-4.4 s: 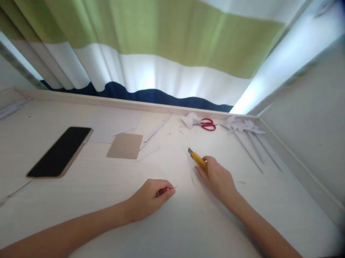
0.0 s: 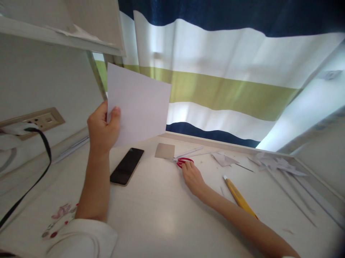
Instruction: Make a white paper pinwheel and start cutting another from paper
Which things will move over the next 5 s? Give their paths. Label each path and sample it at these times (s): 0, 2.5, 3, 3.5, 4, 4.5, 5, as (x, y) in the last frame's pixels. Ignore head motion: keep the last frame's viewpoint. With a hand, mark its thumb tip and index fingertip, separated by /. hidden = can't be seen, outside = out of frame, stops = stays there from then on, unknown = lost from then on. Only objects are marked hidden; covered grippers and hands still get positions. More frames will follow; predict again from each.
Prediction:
white paper sheet: (137, 106) hidden (138, 125) (192, 151) (207, 160) (218, 180) (216, 183)
red-handled scissors: (182, 162) (207, 181) (207, 181) (207, 181) (207, 181) hidden hidden
long white paper strips: (191, 153) (182, 148) (171, 186) (185, 165) stops
right hand: (183, 170)/(181, 169) (189, 151)/(187, 147) (176, 177)/(172, 178) (223, 150)/(213, 147) (224, 149)/(219, 137) (215, 170)/(230, 137) (208, 190)/(228, 143)

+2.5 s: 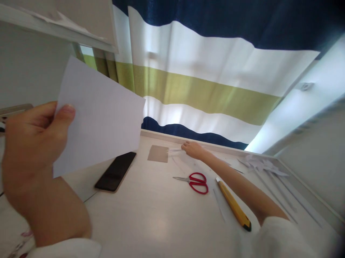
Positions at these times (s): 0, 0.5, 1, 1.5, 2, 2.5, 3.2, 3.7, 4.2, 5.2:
white paper sheet: hidden (131, 127) (187, 154) (202, 164) (214, 184) (212, 188) (220, 213) stops
long white paper strips: (177, 151) (165, 192) (185, 166) stops
right hand: (183, 154)/(181, 149) (170, 181)/(165, 182) (218, 154)/(207, 150) (219, 153)/(214, 141) (211, 174)/(224, 140) (203, 196)/(223, 147) (218, 177)/(217, 168) (219, 177)/(218, 168) (219, 176)/(218, 167) (218, 173)/(217, 168)

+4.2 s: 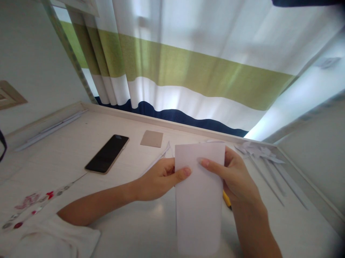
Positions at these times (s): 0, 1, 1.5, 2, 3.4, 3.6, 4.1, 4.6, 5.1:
white paper sheet: (199, 197) (198, 198) (198, 197) (196, 195) (206, 185) stops
left hand: (191, 171)/(195, 177) (190, 170)/(192, 178) (190, 167)/(191, 176) (189, 167)/(189, 175) (193, 177)/(185, 188) stops
right hand: (201, 160)/(204, 151) (201, 156)/(203, 151) (200, 156)/(202, 150) (200, 155)/(202, 149) (212, 148)/(215, 141) stops

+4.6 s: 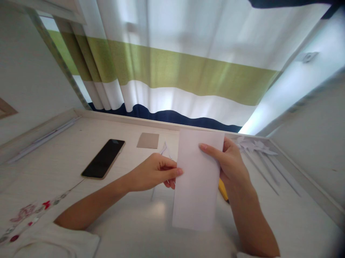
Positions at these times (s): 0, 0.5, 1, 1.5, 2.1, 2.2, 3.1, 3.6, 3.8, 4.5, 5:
white paper sheet: (197, 179) (197, 180) (195, 180) (194, 182) (194, 181) (194, 181) (188, 167) (188, 166) (186, 163) (184, 155) (184, 151)
small wooden toothpick: hidden hidden hidden hidden (171, 178) (171, 179) (166, 168) (165, 166) (164, 164) hidden hidden
left hand: (184, 172)/(178, 185) (185, 171)/(177, 184) (183, 171)/(175, 183) (184, 170)/(173, 182) (184, 169)/(174, 180) (184, 169)/(174, 180) (176, 159)/(170, 168) (174, 157)/(169, 167) (173, 154)/(167, 164) (171, 151)/(166, 159) (170, 148)/(167, 155)
right hand: (202, 143)/(205, 138) (202, 144)/(205, 138) (209, 138)/(208, 140) (209, 138)/(206, 139) (212, 136)/(207, 142) (213, 136)/(208, 142) (201, 141)/(198, 148) (199, 143)/(196, 151) (198, 143)/(195, 152) (198, 145)/(197, 159) (199, 147)/(199, 164)

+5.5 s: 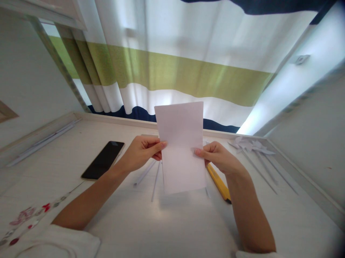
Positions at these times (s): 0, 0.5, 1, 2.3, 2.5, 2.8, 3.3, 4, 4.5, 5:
white paper sheet: (182, 148) (177, 139) (170, 128) (194, 166) (197, 172) (203, 185) (205, 196) (201, 195) (198, 190) (182, 170)
left hand: (167, 145)/(166, 151) (164, 140)/(160, 147) (157, 133)/(154, 142) (175, 161)/(167, 174) (178, 165)/(170, 179) (182, 174)/(173, 187) (184, 181)/(174, 192) (182, 181)/(172, 193) (182, 177)/(171, 188) (170, 160)/(164, 169)
right hand: (196, 153)/(198, 166) (194, 156)/(201, 171) (193, 158)/(195, 171) (212, 151)/(207, 172) (214, 150)/(210, 172) (216, 147)/(209, 169) (215, 142)/(212, 166) (215, 133)/(218, 159) (216, 130)/(220, 155) (201, 161)/(197, 150)

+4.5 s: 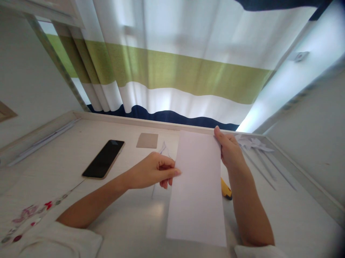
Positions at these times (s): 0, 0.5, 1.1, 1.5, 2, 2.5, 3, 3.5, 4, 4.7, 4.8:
white paper sheet: (197, 185) (182, 166) (186, 197) (180, 179) (177, 180) (176, 178) (175, 179) (174, 179) (174, 180) (178, 183) (177, 182)
left hand: (182, 173)/(171, 183) (170, 157)/(164, 166) (178, 164)/(185, 164) (183, 171)/(181, 163) (179, 165)/(178, 163) (178, 164)/(171, 164) (179, 166)/(170, 165) (178, 167)/(167, 167) (179, 168)/(166, 169) (172, 159)/(172, 166) (171, 159)/(172, 166)
right hand: (215, 127)/(219, 151) (200, 157)/(197, 147) (197, 166)/(191, 169) (195, 163)/(187, 152) (191, 171)/(191, 169) (194, 166)/(192, 166) (192, 168)/(190, 167) (192, 169)/(189, 167) (193, 169)/(190, 169) (195, 167)/(194, 166) (195, 167)/(194, 166)

